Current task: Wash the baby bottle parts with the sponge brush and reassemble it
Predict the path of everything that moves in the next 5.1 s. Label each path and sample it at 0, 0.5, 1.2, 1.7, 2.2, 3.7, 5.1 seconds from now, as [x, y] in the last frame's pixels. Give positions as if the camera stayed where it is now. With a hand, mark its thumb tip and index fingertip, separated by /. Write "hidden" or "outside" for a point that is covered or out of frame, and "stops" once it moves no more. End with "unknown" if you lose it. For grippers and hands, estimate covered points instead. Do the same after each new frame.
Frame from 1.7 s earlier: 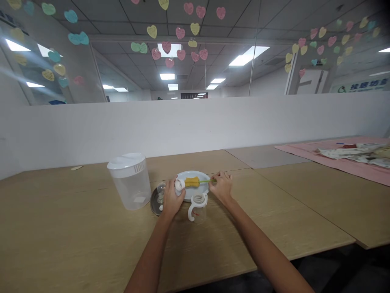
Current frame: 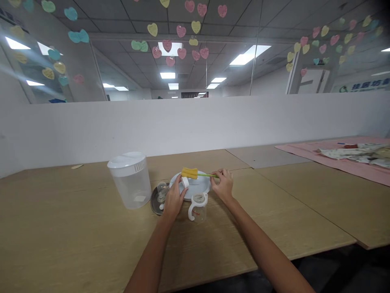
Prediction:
yellow sponge brush with green handle: [194, 173] [194, 178] [193, 178] [194, 175] [191, 179] [191, 182] [196, 173]
white bottle collar ring: [185, 183] [180, 180] [177, 179] [181, 179] [167, 182] [162, 196] [159, 198]
clear baby bottle with white handles: [199, 207] [199, 207] [199, 207] [199, 207] [199, 207] [199, 207] [208, 204]
left hand: [186, 188]/[181, 175] [180, 186]/[177, 176] [179, 184]/[174, 175] [181, 186]/[177, 175] [171, 184]/[165, 176] [165, 197]/[158, 194] [213, 205]/[206, 189]

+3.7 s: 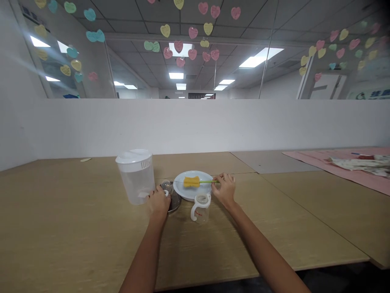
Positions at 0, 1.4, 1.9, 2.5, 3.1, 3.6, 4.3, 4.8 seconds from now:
yellow sponge brush with green handle: [196, 182] [201, 173] [201, 174] [202, 171] [197, 181] [196, 184] [196, 183] [216, 168]
clear baby bottle with white handles: [202, 208] [212, 205] [214, 206] [208, 202] [175, 184] [177, 185] [176, 184] [175, 183]
left hand: [168, 194]/[162, 192] [217, 207]/[210, 190] [224, 216]/[219, 197] [213, 209]/[209, 193] [180, 189]/[175, 173] [177, 191]/[180, 176] [177, 190]/[181, 175] [183, 187]/[174, 175]
right hand: [215, 182]/[214, 182] [220, 178]/[218, 177] [221, 179]/[218, 178] [222, 178]/[220, 177] [217, 183]/[217, 187] [215, 184]/[217, 190] [215, 183]/[217, 189] [226, 182]/[225, 182]

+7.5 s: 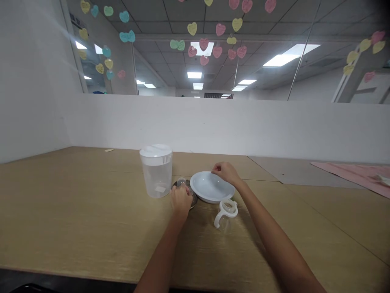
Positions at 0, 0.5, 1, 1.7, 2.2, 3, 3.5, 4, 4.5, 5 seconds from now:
thin wire straw brush: [218, 167] [226, 158] [229, 156] [220, 168] hidden hidden hidden hidden hidden hidden
clear nipple with weighted straw: hidden [180, 174] [208, 189] [207, 188] [206, 190] [208, 189] [207, 191] [207, 188] [207, 190] hidden
left hand: [187, 191]/[187, 191] [182, 181]/[184, 179] [209, 192]/[212, 190] [207, 190]/[210, 191] [208, 192]/[210, 196] stops
right hand: [214, 172]/[214, 173] [216, 166]/[213, 168] [213, 168]/[213, 169] [212, 182]/[210, 183] [211, 189]/[208, 191] [201, 169]/[212, 187] [199, 171]/[211, 191] [201, 171]/[214, 189] [201, 176]/[212, 194] [200, 183]/[202, 188]

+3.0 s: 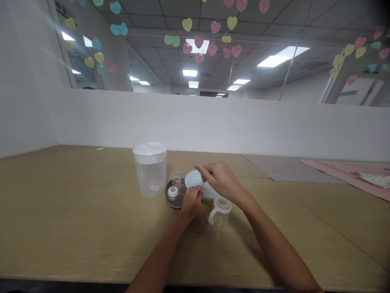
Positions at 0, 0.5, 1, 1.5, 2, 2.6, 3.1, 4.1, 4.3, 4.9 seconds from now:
right hand: [195, 167]/[206, 185] [193, 170]/[205, 189] [196, 169]/[208, 187] [195, 174]/[206, 192] [194, 181]/[196, 187] [193, 184]/[199, 190] [189, 182]/[198, 188] [195, 175]/[200, 183] [196, 176]/[200, 179] [198, 175]/[204, 180]

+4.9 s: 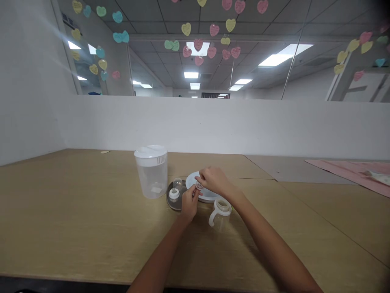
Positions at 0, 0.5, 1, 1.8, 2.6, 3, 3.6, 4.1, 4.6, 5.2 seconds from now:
thin wire straw brush: hidden hidden hidden [201, 178] [212, 182] [209, 182] [205, 183] [199, 183] [200, 187] [202, 188]
clear nipple with weighted straw: [199, 186] [200, 185] [200, 185] [203, 184] [203, 186] [202, 183] [201, 180] [205, 177] [208, 189] [209, 190]
left hand: [199, 188]/[202, 192] [200, 188]/[203, 192] [198, 188]/[202, 193] [199, 188]/[204, 192] [203, 190]/[205, 189] [201, 189]/[205, 190] [200, 189]/[203, 187] [194, 186]/[197, 184] [191, 186]/[194, 183] [193, 188]/[197, 185]
right hand: [198, 177]/[204, 182] [202, 175]/[203, 180] [203, 174]/[206, 181] [216, 161]/[220, 174] [222, 173]/[223, 174] [199, 187]/[198, 187] [198, 184]/[196, 186] [202, 183]/[201, 183] [211, 191]/[211, 191] [214, 194]/[212, 191]

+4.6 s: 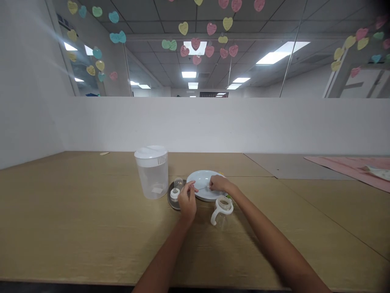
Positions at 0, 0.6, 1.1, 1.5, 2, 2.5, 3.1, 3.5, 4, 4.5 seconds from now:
clear nipple with weighted straw: [208, 188] [210, 189] [213, 190] [212, 192] [208, 193] [207, 191] [214, 160] [211, 171] [211, 174] [211, 175]
left hand: [192, 186]/[195, 183] [194, 187]/[198, 184] [194, 187]/[198, 184] [195, 187]/[198, 184] [195, 187]/[199, 184] [195, 187]/[199, 185] [191, 186]/[194, 183] [181, 187]/[183, 183] [184, 191]/[182, 184] [183, 192]/[182, 184]
right hand: [212, 190]/[212, 190] [215, 193]/[213, 190] [218, 190]/[216, 191] [216, 192]/[214, 193] [213, 194]/[209, 194] [213, 195]/[210, 195] [215, 164]/[217, 161] [216, 176]/[214, 173] [216, 180]/[214, 176] [216, 182]/[213, 178]

